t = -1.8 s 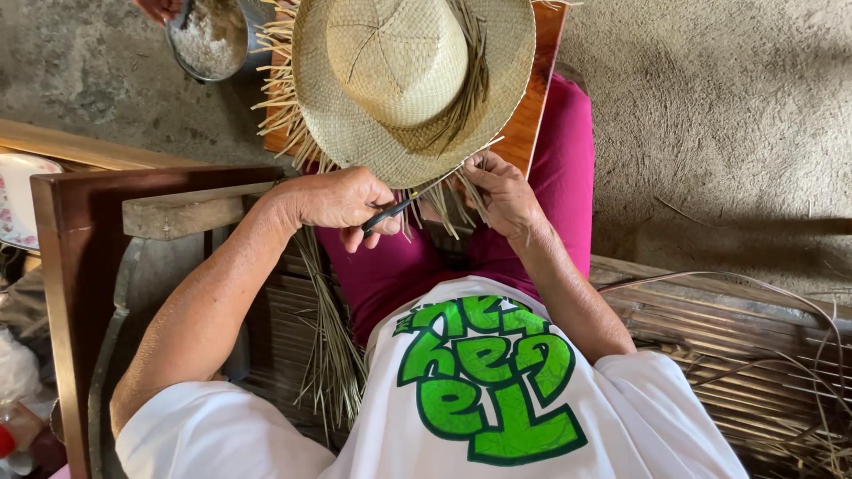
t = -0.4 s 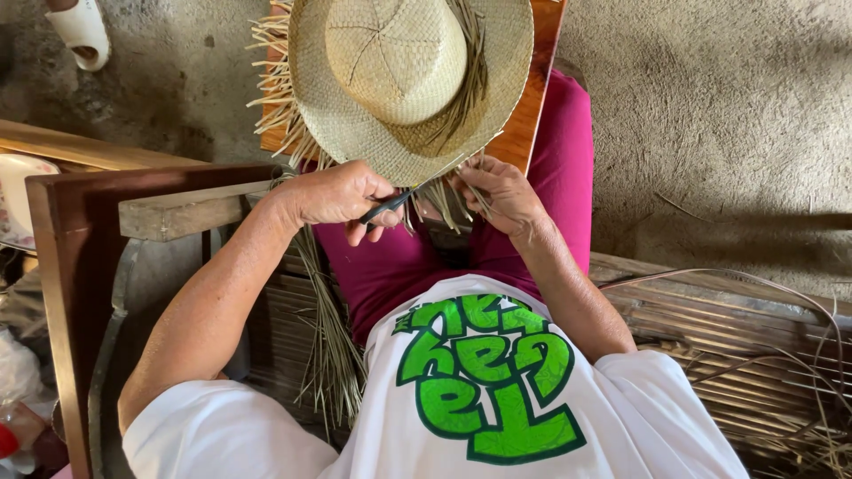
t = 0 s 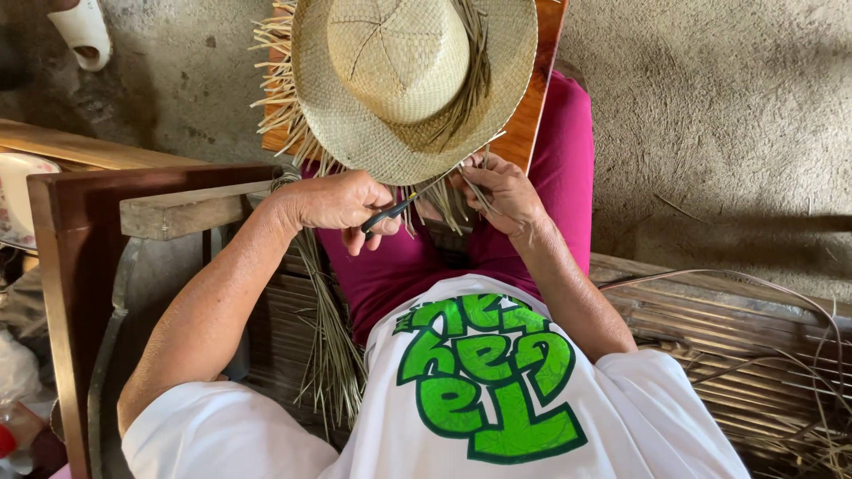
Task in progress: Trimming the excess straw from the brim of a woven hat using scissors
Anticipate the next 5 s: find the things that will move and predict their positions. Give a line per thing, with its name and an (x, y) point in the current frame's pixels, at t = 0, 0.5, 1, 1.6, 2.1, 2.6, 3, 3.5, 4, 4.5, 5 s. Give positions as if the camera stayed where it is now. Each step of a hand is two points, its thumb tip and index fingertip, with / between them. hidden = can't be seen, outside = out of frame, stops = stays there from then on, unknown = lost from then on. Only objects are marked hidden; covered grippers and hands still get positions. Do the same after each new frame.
black-handled scissors: (409, 200) (415, 188) (417, 190) (409, 190) (406, 205) (408, 199) (409, 197) (406, 190) (407, 194) (378, 191) (375, 174)
left hand: (402, 235)/(386, 238) (410, 217)/(398, 222) (412, 216)/(401, 222) (403, 219)/(397, 221) (397, 242)/(382, 244) (399, 236)/(381, 239) (394, 237)/(381, 237) (394, 224)/(385, 226) (396, 227)/(390, 226) (381, 226)/(380, 222) (377, 194)/(357, 164)
right hand: (464, 172)/(467, 167) (464, 168)/(468, 166) (466, 167)/(468, 166) (468, 171)/(471, 167) (465, 172)/(468, 170) (469, 171)/(472, 170) (472, 169)/(473, 167) (466, 166)/(468, 163) (464, 172)/(469, 172) (478, 154)/(473, 152) (489, 108)/(495, 105)

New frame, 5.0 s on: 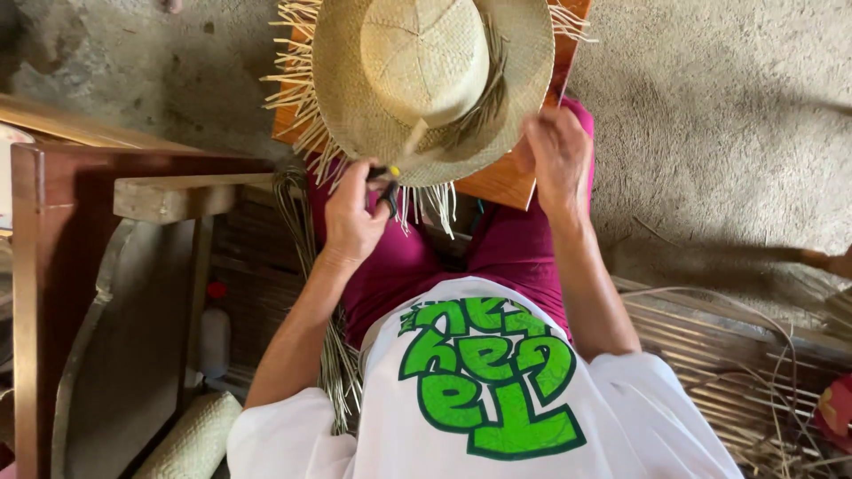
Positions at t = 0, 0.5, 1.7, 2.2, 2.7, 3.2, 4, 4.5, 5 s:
woven straw hat: (433, 73) (422, 72) (401, 91) stops
black-handled scissors: (393, 173) (411, 181) (412, 213) (422, 209) (422, 206) (426, 201) (432, 197) (416, 213) (417, 215)
left hand: (391, 193)/(378, 161) (394, 190)/(390, 166) (417, 245)/(412, 242) (419, 246)/(403, 247) (417, 238)/(396, 242) (423, 226)/(404, 230) (429, 217)/(421, 226) (414, 244)/(397, 248) (414, 248)/(394, 250)
right hand: (516, 118)/(519, 116) (502, 141)/(499, 151) (464, 181)/(471, 173) (462, 180)/(468, 174) (461, 179)/(467, 176) (466, 179)/(470, 176) (469, 181)/(472, 179) (459, 180)/(461, 179) (459, 178)/(462, 179)

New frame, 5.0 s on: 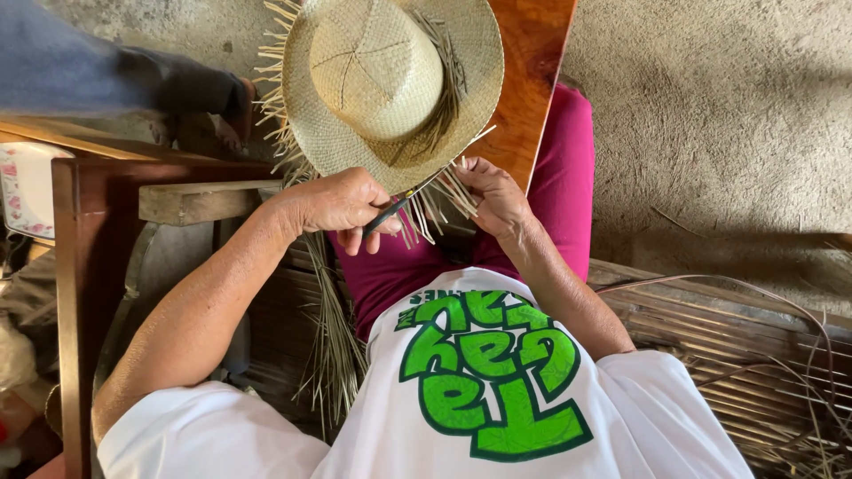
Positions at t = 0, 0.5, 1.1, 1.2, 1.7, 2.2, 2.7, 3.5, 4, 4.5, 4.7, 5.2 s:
black-handled scissors: (405, 201) (406, 190) (403, 202) (404, 203) (401, 205) (402, 196) (400, 196) (412, 198) (421, 193) (424, 185) (424, 188) (395, 188)
left hand: (402, 233)/(385, 237) (404, 214)/(393, 219) (396, 230)/(389, 235) (395, 236)/(387, 240) (393, 236)/(378, 242) (395, 222)/(387, 227) (393, 224)/(386, 229) (410, 229)/(396, 235) (420, 222)/(404, 229) (422, 208)/(412, 220) (420, 217)/(408, 224) (399, 222)/(392, 227)
right hand: (453, 167)/(457, 167) (454, 171)/(459, 171) (447, 176)/(449, 172) (449, 179)/(451, 174) (443, 177)/(447, 173) (450, 181)/(451, 178) (446, 182)/(447, 178) (463, 165)/(463, 167) (467, 162)/(465, 165) (468, 160)/(465, 164) (469, 163)/(467, 167) (518, 97)/(513, 100)

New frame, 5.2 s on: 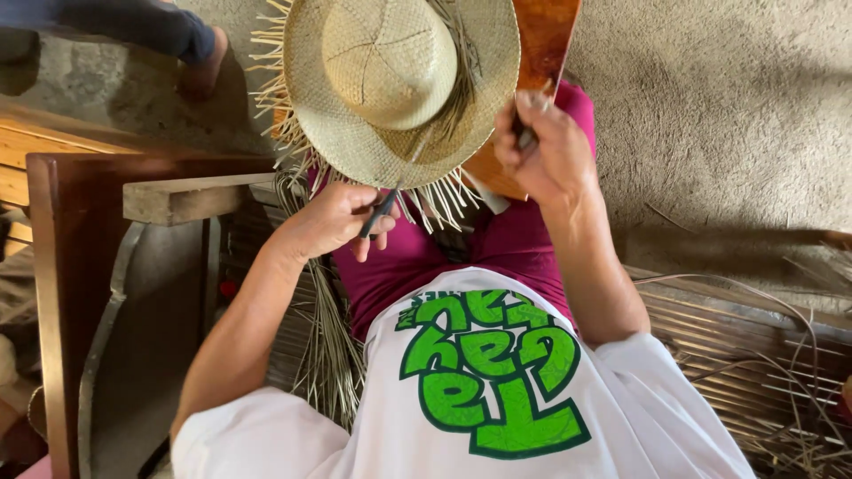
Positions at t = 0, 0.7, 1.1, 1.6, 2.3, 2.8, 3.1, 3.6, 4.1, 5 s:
black-handled scissors: (395, 190) (397, 190) (416, 182) (403, 157) (421, 192) (416, 194) (416, 187) (418, 179) (418, 183) (409, 193)
left hand: (399, 226)/(392, 230) (411, 203)/(381, 183) (404, 199)/(390, 172) (408, 182)/(382, 156) (425, 226)/(414, 228) (408, 230)/(391, 231) (411, 215)/(394, 218) (415, 202)/(405, 208) (412, 209)/(406, 213) (407, 228)/(388, 231)
right hand: (524, 98)/(518, 101) (480, 167)/(474, 159) (449, 168)/(454, 158) (478, 150)/(475, 159) (461, 164)/(468, 160) (463, 161)/(467, 160) (461, 164)/(466, 162) (465, 164)/(468, 161) (465, 163)/(469, 161) (460, 166)/(462, 165)

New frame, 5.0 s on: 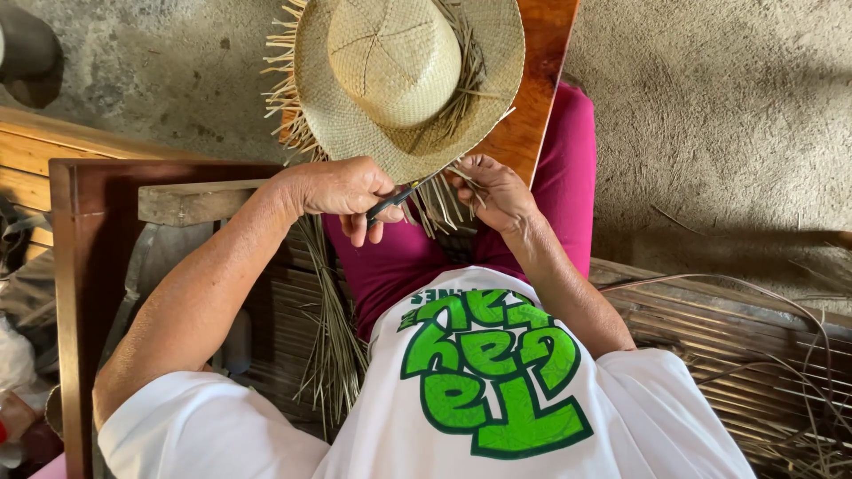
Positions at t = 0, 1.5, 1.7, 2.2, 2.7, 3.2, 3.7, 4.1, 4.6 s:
left hand: (406, 225)/(389, 228) (409, 207)/(400, 214) (408, 214)/(397, 219) (400, 228)/(384, 233) (406, 222)/(388, 226) (403, 215)/(394, 220) (398, 232)/(382, 235) (402, 222)/(388, 225) (401, 214)/(391, 217)

